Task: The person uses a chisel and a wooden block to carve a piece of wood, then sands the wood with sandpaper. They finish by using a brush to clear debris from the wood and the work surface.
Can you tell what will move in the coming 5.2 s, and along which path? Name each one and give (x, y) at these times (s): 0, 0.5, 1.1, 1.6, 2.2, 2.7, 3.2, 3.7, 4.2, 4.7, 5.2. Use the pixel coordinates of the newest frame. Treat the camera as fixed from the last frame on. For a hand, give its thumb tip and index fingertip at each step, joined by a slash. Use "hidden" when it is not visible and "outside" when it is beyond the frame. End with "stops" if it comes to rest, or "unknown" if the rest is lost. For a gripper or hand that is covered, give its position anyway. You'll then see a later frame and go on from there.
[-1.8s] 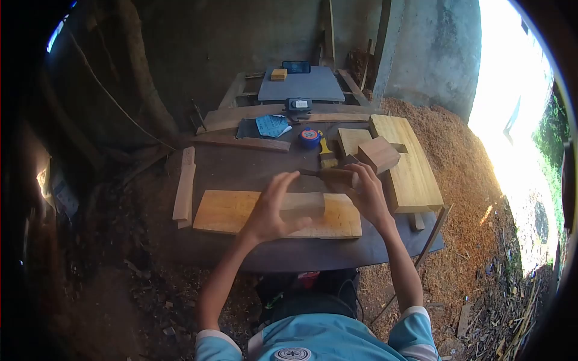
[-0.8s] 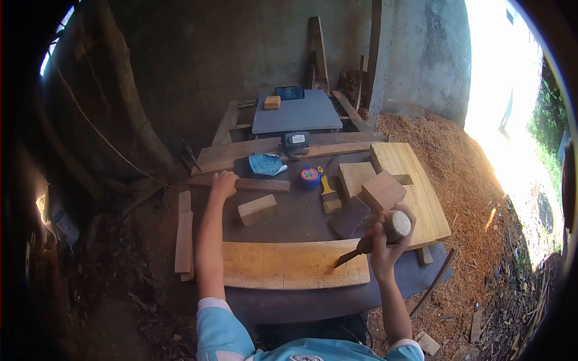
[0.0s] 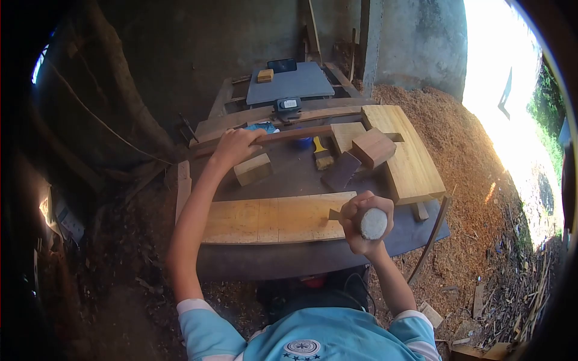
wooden-handled chisel: (359, 221) (374, 198) (303, 177) (331, 173) (347, 174) (337, 175) (249, 214) (267, 216) (276, 218) (336, 179) (344, 181)
square reddish wooden block: (373, 148) (373, 148) (372, 148) (410, 128) (404, 128) (423, 157) (377, 206) (418, 213) (422, 220) (432, 187) (448, 68)
long curved reddish wooden strip: (262, 139) (254, 157) stops
left hand: (257, 148)/(261, 137) (275, 143)/(269, 137) (311, 158)/(308, 158) (360, 175)/(350, 166) (371, 178)/(369, 167) (360, 176)/(360, 163) (268, 240)/(265, 198) (301, 238)/(300, 197) (303, 229)/(301, 197) (360, 171)/(357, 155) (364, 174)/(361, 159)
right hand: (344, 217)/(363, 200) (376, 186)/(388, 175) (369, 147)/(391, 142) (423, 131)/(433, 118) (442, 124)/(438, 114) (433, 162)/(447, 141) (382, 222)/(390, 194) (415, 229)/(424, 208) (421, 239)/(435, 220) (457, 183)/(458, 163) (446, 95)/(438, 81)

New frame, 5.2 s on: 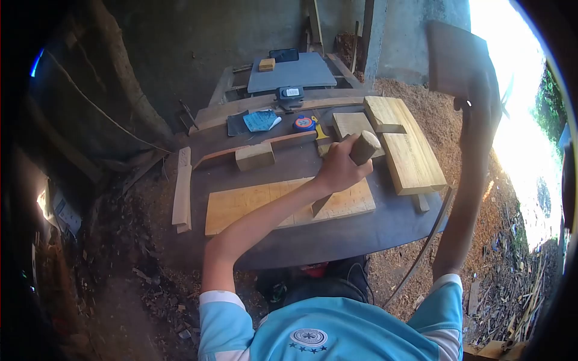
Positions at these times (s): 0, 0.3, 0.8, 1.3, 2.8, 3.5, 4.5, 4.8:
wooden-handled chisel: (349, 168) (332, 157) (326, 159) (339, 162) (287, 167) (294, 166) (307, 167) (293, 162)
square reddish wooden block: (456, 61) (449, 126) (465, 107) (402, 141) (382, 178) (374, 173) (434, 108) (381, 145)
left hand: (369, 161)/(366, 146) (354, 159)/(353, 150) (346, 159)/(346, 145) (355, 164)/(351, 148) (317, 162)/(306, 138) (324, 158)/(308, 133) (325, 168)/(318, 155) (316, 160)/(307, 145)
right hand: (453, 87)/(445, 74) (466, 133)/(457, 125) (470, 124)/(468, 118) (414, 136)/(417, 116) (396, 175)/(394, 165) (396, 161)/(384, 151) (438, 127)/(443, 121) (395, 146)/(396, 135)

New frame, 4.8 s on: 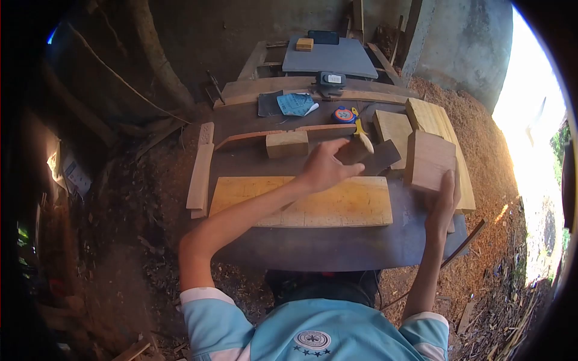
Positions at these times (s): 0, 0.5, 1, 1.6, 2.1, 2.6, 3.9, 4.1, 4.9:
wooden-handled chisel: (336, 163) (237, 175) (232, 174) (242, 166) (244, 166) (249, 164) (253, 161) (262, 155) (255, 158)
square reddish wooden block: (430, 162) (374, 186) (371, 186) (371, 187) (372, 186) (372, 186) (353, 175) (293, 72) (202, 76)
left hand: (362, 166)/(354, 147) (227, 155)/(225, 149) (217, 152)/(217, 148) (233, 137)/(231, 133) (244, 143)/(241, 138) (252, 137)/(248, 136) (262, 139)/(257, 139) (275, 138)/(268, 137) (265, 141)/(261, 143)
right hand: (446, 168)/(446, 154) (392, 186)/(393, 169) (388, 184)/(388, 168) (387, 185)/(388, 169) (383, 187)/(387, 169) (382, 187)/(388, 169) (359, 175)/(365, 147) (306, 62)/(303, 19) (167, 42)/(161, 14)

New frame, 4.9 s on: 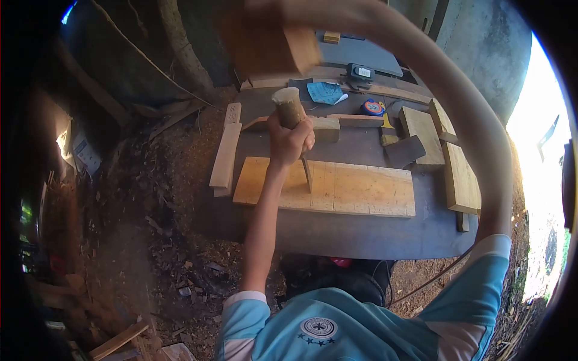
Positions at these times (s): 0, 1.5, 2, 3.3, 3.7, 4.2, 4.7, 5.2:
wooden-handled chisel: (296, 135) (369, 151) (375, 165) (363, 178) (367, 184) (393, 188) (399, 205) (429, 224)
square reddish wooden block: (269, 41) (537, 121) (513, 162) (464, 169) (433, 202) (464, 187) (467, 179) (467, 179)
left hand: (309, 120)/(304, 122) (384, 155)/(383, 138) (390, 175)/(391, 158) (382, 188)/(388, 170) (391, 199)/(398, 177) (404, 214)/(411, 189) (411, 230)/(419, 204) (328, 214)/(344, 170)
right hand: outside (513, 139)/(535, 140) (498, 180)/(507, 173) (466, 186)/(467, 179) (448, 209)/(453, 194) (481, 195)/(481, 186) (437, 210)/(463, 184) (441, 241)/(455, 228)

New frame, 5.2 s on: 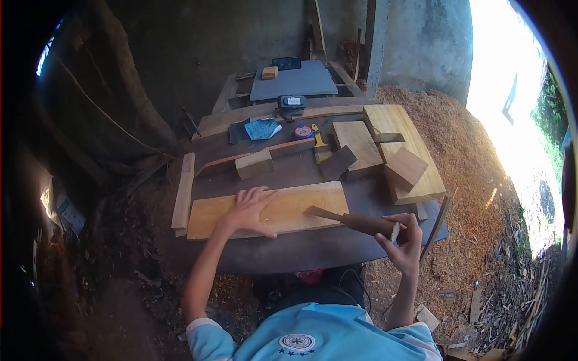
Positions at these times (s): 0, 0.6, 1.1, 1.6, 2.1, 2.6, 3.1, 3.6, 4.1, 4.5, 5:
wooden-handled chisel: (357, 222) (344, 221) (331, 214) (318, 231) (312, 228) (275, 179) (277, 172) stops
square reddish wooden block: (406, 169) (406, 169) (406, 169) (406, 169) (406, 169) (402, 167) (317, 189) (288, 209) (288, 185) stops
wide yellow wooden plank: (270, 211) (308, 215) stops
dark sandpaper sheet: (337, 163) (337, 163) (337, 163) (337, 163) (337, 163) (337, 163) (337, 163) (337, 158) (308, 177) (310, 186) (306, 181)
left hand: (272, 236)/(279, 194) (215, 187)/(208, 176) (192, 195)/(179, 190) (205, 176)/(213, 168) (312, 240)/(311, 213) (279, 188)/(267, 178) (298, 214)/(294, 159) (306, 221)/(283, 187) (296, 197)/(281, 178) (296, 197)/(284, 176) (296, 193)/(284, 173)
right hand: (377, 235)/(390, 219) (375, 234)/(385, 222) (362, 235)/(369, 221) (366, 234)/(363, 217) (359, 191)/(339, 192) (390, 169)/(411, 144) (319, 205)/(329, 156) (337, 167)/(344, 153) (314, 192)/(306, 171) (318, 206)/(301, 170) (308, 176)/(301, 151)

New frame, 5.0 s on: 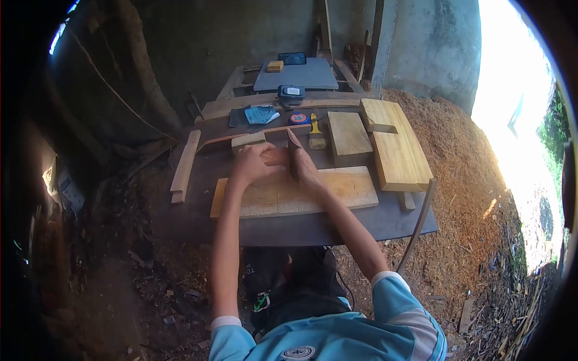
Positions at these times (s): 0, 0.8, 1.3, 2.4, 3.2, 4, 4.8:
square reddish wooden block: (275, 160) (271, 162) (275, 160) (282, 166) (282, 169) (279, 171) (282, 167)
dark sandpaper sheet: (293, 157) (277, 138) (279, 142) (291, 149) (292, 149) (286, 146) (308, 161)
left hand: (283, 168)/(273, 149) (281, 163)/(275, 155) (282, 167)/(277, 152) (287, 170)/(277, 156) (275, 153)/(275, 156) (277, 154)/(273, 157) (285, 161)/(282, 153)
right hand: (293, 150)/(291, 129) (270, 148)/(274, 120) (269, 161)/(276, 132) (291, 148)/(284, 138) (294, 152)/(289, 140) (279, 148)/(283, 133) (328, 139)/(301, 138)

